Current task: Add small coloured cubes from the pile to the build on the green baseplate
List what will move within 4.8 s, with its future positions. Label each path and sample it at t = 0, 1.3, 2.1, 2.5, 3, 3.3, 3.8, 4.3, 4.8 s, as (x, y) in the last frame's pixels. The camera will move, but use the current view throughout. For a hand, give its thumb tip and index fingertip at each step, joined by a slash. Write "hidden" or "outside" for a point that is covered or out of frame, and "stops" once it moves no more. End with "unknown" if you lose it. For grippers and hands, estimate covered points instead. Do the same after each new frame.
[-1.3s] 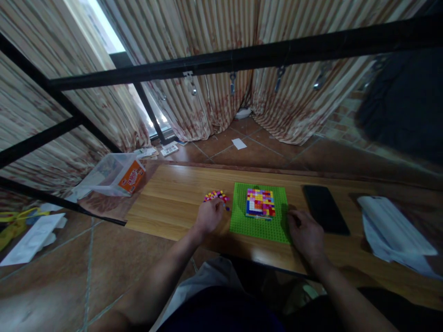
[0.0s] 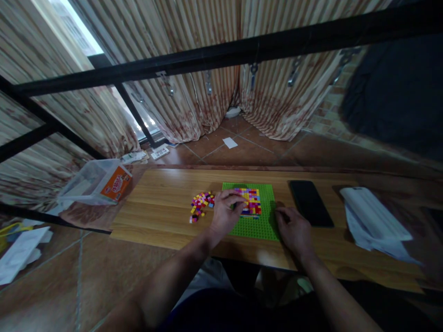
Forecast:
left hand: (244, 203)/(246, 203) (235, 211)/(241, 202) (210, 207)/(215, 205) (221, 208)/(221, 206) (244, 208)/(246, 207) (244, 209)/(246, 207) (245, 215)/(249, 207) (243, 219)/(249, 208) (228, 225)/(235, 208)

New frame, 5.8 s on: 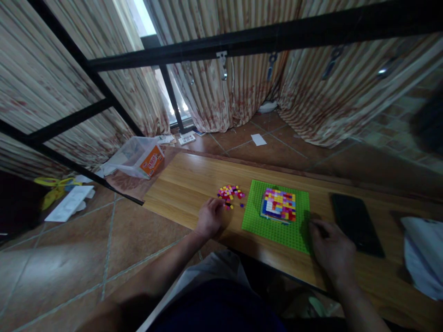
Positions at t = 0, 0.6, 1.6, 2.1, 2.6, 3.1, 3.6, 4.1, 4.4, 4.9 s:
left hand: (223, 206)/(226, 204) (231, 202)/(229, 204) (228, 198)/(232, 200) (227, 209)/(226, 206) (221, 199)/(226, 199) (229, 203)/(226, 202) (228, 205)/(226, 203) (227, 204)/(230, 205) (226, 202)/(230, 202) (236, 188)/(240, 189)

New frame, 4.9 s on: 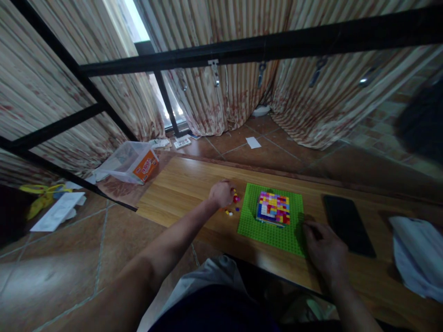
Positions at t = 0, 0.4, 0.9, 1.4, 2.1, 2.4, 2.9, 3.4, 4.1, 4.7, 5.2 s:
left hand: (231, 192)/(236, 193) (232, 191)/(234, 194) (263, 205)/(266, 208) (268, 205)/(270, 210) (267, 205)/(268, 209) (265, 206)/(267, 211) (237, 202)/(241, 202) (229, 202)/(230, 199) (257, 207)/(260, 206) (262, 206)/(265, 206) (259, 204)/(261, 204)

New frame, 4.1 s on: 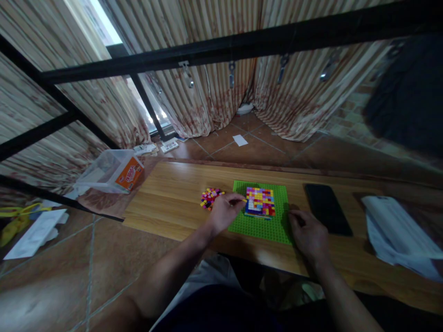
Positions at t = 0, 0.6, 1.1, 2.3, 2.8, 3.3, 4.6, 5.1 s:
yellow cube: (221, 213) (221, 213) (221, 213) (221, 213) (221, 213) (227, 205) (249, 202) (250, 201)
left hand: (244, 203)/(247, 203) (248, 202)/(251, 202) (246, 201)/(247, 201) (231, 194)/(233, 195) (216, 214)/(223, 214) (226, 209)/(229, 208) (248, 203)/(251, 208) (248, 202)/(250, 205)

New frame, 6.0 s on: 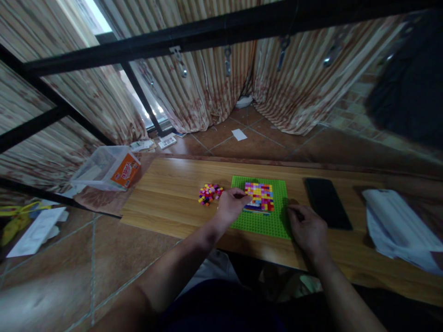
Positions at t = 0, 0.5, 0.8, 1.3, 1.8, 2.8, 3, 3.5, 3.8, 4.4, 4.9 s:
purple cube: (224, 204) (224, 204) (224, 204) (224, 204) (224, 204) (224, 204) (224, 204) (224, 204) (224, 204) (234, 200) (246, 195)
white cube: (217, 208) (217, 208) (217, 208) (224, 204) (247, 199) (247, 196) hidden hidden hidden hidden hidden
left hand: (251, 197)/(248, 198) (232, 190)/(232, 194) (216, 206)/(217, 206) (222, 208)/(225, 211) (245, 201)/(250, 203) (244, 198)/(247, 205) (243, 198)/(246, 205) (211, 203)/(217, 202) (216, 206)/(222, 203) (232, 202)/(235, 202) (244, 198)/(247, 197)

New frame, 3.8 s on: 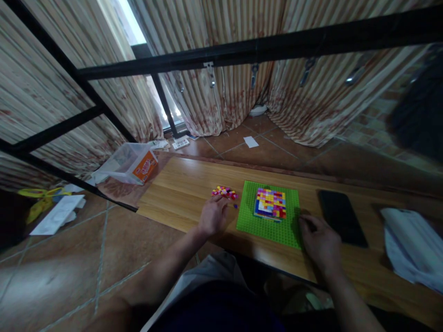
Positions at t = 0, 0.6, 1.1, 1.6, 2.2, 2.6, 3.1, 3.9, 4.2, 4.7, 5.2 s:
purple cube: (235, 207) (245, 203) (258, 199) (259, 197) (259, 196) (259, 196) hidden hidden hidden hidden hidden
left hand: (228, 207)/(233, 205) (244, 205)/(247, 205) (256, 202)/(259, 201) (259, 202)/(259, 200) (256, 199)/(259, 197) (257, 198)/(259, 197) (241, 194)/(243, 196) (217, 205)/(220, 204) (221, 204)/(225, 202) (255, 210)/(259, 209) (263, 207)/(266, 209)

